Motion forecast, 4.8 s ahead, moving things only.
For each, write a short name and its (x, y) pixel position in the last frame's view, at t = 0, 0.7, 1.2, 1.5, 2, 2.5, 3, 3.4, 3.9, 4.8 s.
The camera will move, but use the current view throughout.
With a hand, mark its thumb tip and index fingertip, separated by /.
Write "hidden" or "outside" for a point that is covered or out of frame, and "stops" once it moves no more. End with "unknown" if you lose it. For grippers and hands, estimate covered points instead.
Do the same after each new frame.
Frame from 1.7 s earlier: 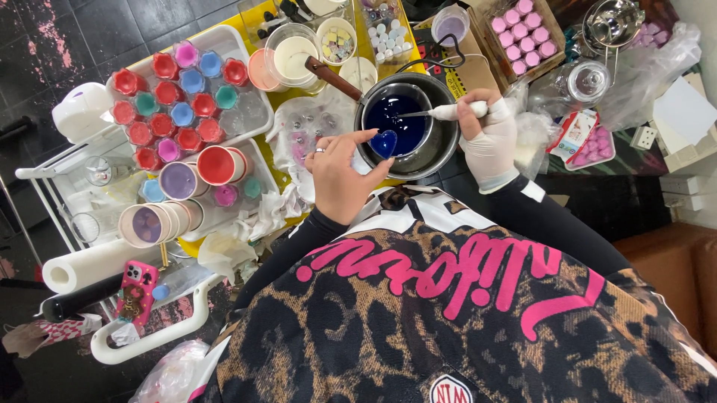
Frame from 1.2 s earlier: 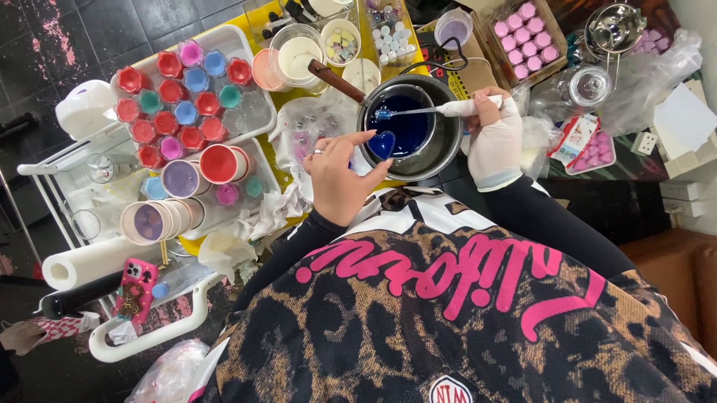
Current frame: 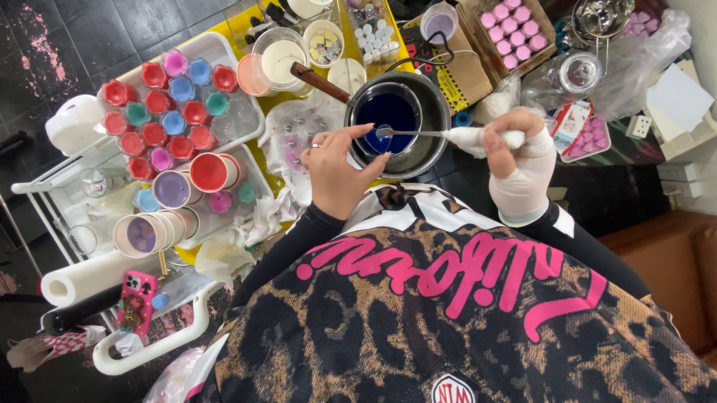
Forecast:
small metal spoon with white wrapped handle: (450, 134) (465, 112) (427, 109) (432, 104) (452, 112) (449, 129) (454, 128) (428, 108) (431, 102) (447, 127)
right hand: (490, 135)/(497, 131) (509, 114)/(514, 107) (457, 97)/(458, 91) (474, 88)/(472, 86) (504, 98)/(505, 94) (491, 122)/(495, 117) (497, 132)/(503, 126) (450, 103)/(453, 97) (472, 88)/(471, 87) (491, 119)/(494, 116)

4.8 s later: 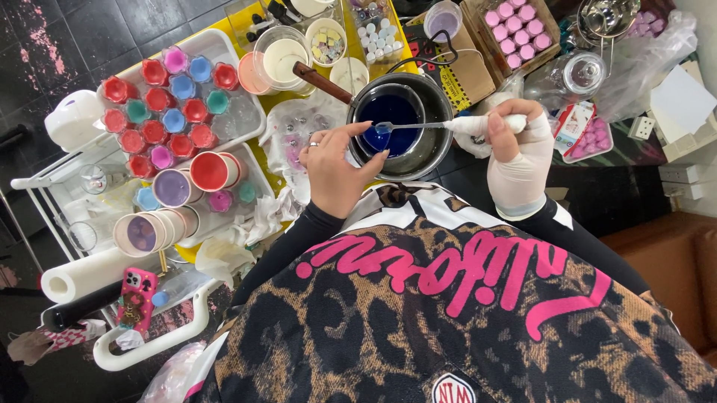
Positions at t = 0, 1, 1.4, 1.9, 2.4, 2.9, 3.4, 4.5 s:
small metal spoon with white wrapped handle: (450, 125) (431, 105) (427, 105) (452, 107) (454, 127) (444, 141) (456, 135) (456, 134)
right hand: (496, 118)/(499, 115) (456, 102)/(459, 97) (465, 89)/(465, 88) (503, 93)/(503, 91) (502, 119)/(504, 117) (479, 149)/(488, 147) (502, 126)/(504, 125) (505, 123)/(508, 117)

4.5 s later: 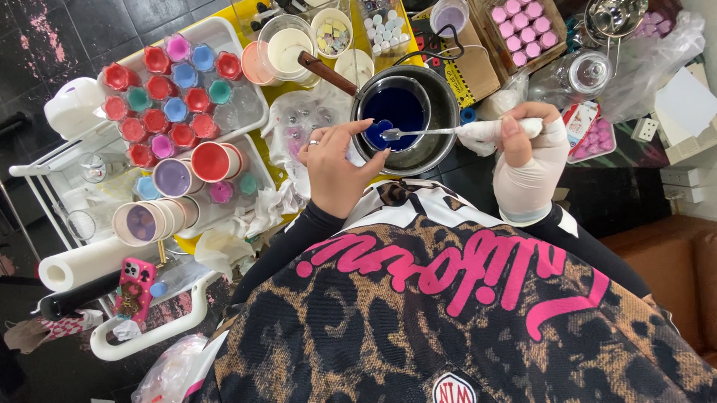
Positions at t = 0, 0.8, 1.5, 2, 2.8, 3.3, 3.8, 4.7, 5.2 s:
small metal spoon with white wrapped handle: (460, 131) (435, 106) (464, 100) (457, 125) (464, 113) (430, 114) (448, 102) (449, 138) (442, 110)
right hand: (510, 121)/(514, 114) (469, 94)/(470, 91) (516, 89)/(517, 87) (508, 117)/(509, 114) (509, 114)/(515, 109) (461, 103)/(463, 99) (498, 89)/(496, 89) (486, 147)/(497, 144) (467, 113)/(474, 107)

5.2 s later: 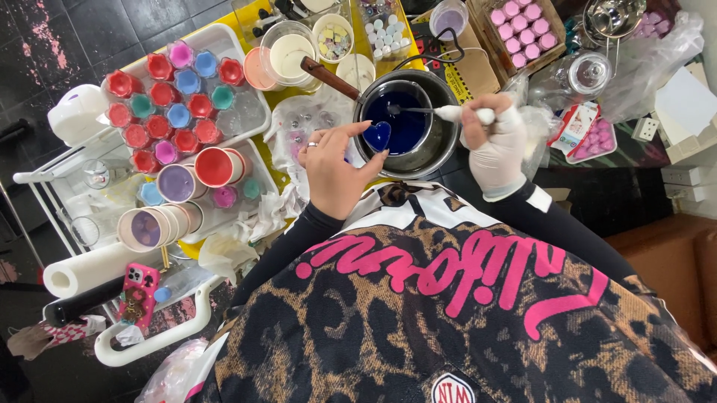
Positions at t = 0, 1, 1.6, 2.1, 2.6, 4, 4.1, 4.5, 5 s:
small metal spoon with white wrapped handle: (440, 112) (464, 105) (460, 127) (452, 143) (470, 105) (462, 83) (467, 81) stops
heart-shaped mold with blue filling: (378, 135) (379, 136) (384, 135) (381, 136) (375, 135) (323, 162) (326, 160) stops
left hand: (382, 155)/(368, 127) (384, 155)/(368, 127) (389, 152)/(374, 124) (387, 154)/(370, 126) (382, 154)/(364, 128) (331, 175)/(314, 156) (334, 173)/(318, 156) (338, 177)/(323, 157) (340, 178)/(325, 157)
right hand: (466, 115)/(473, 109) (517, 94)/(517, 92) (509, 125)/(512, 120) (485, 156)/(497, 152) (514, 110)/(524, 104) (508, 75)/(514, 74) (513, 70)/(518, 72) stops

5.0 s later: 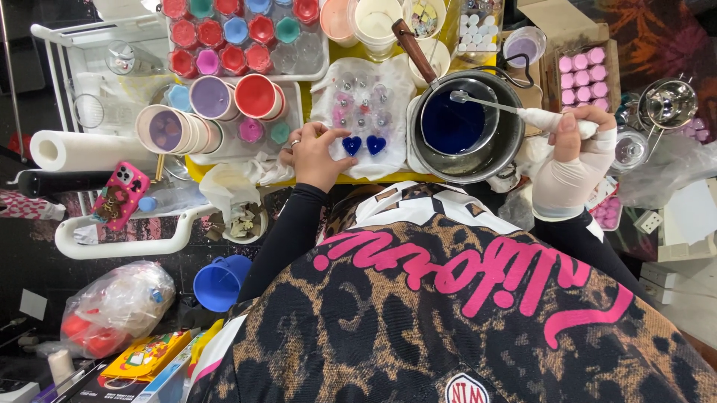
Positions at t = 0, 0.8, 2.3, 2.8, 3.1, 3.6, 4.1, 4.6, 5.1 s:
small metal spoon with white wrapped handle: (522, 112) (519, 119) (516, 128) (514, 129) (514, 133) (509, 134) stops
clear heart-shaped mold: (341, 119) (341, 119) (341, 119) (341, 119) (341, 119) (342, 121) (340, 119) (326, 123) (379, 143)
left hand: (355, 165)/(348, 139) (355, 163)/(345, 133) (351, 144)/(349, 131) (339, 141)/(338, 115) (345, 137)/(338, 116) (344, 137)/(338, 118) (342, 137)/(340, 109) (332, 130)/(329, 115) (387, 164)/(380, 146)
right hand: (569, 119)/(572, 121) (564, 126)/(570, 123) (558, 137)/(562, 140) (558, 137)/(560, 136) (556, 141)/(559, 140) (549, 142)/(551, 141) (552, 138)/(554, 139) (550, 138)/(555, 137) (546, 142)/(551, 142)

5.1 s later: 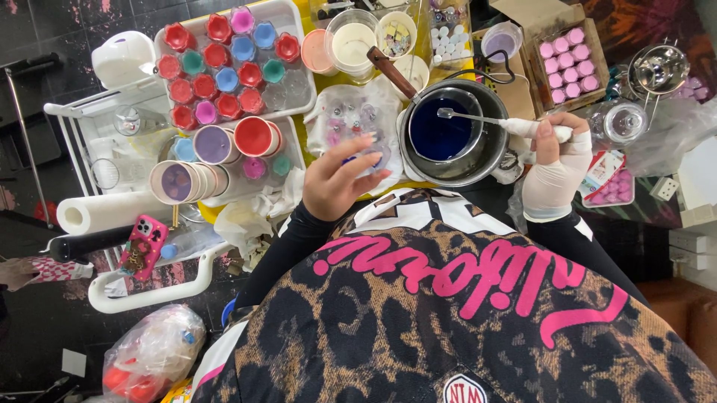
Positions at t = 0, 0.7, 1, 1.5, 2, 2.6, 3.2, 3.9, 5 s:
small metal spoon with white wrapped handle: (503, 123) (501, 129) (493, 125) (462, 135) (469, 137) (494, 129) (497, 134) (546, 136) (533, 148)
clear heart-shaped mold: (366, 154) (382, 160) (384, 153) (385, 155) (388, 151) (395, 143) (416, 127) (457, 130) (459, 131)
left hand: (385, 171)/(374, 155) (394, 179)/(377, 156) (394, 170)/(384, 143) (392, 168)/(377, 140) (395, 169)/(384, 137) (402, 161)/(391, 129) (415, 147)/(410, 115) (456, 149)/(450, 120) (461, 149)/(450, 121)
right hand: (544, 125)/(549, 123) (541, 131)/(543, 127) (523, 132)/(529, 126) (472, 157)/(476, 145) (481, 150)/(487, 140) (525, 125)/(525, 119) (541, 130)/(538, 128) (603, 135)/(602, 133) (571, 161)/(580, 159)

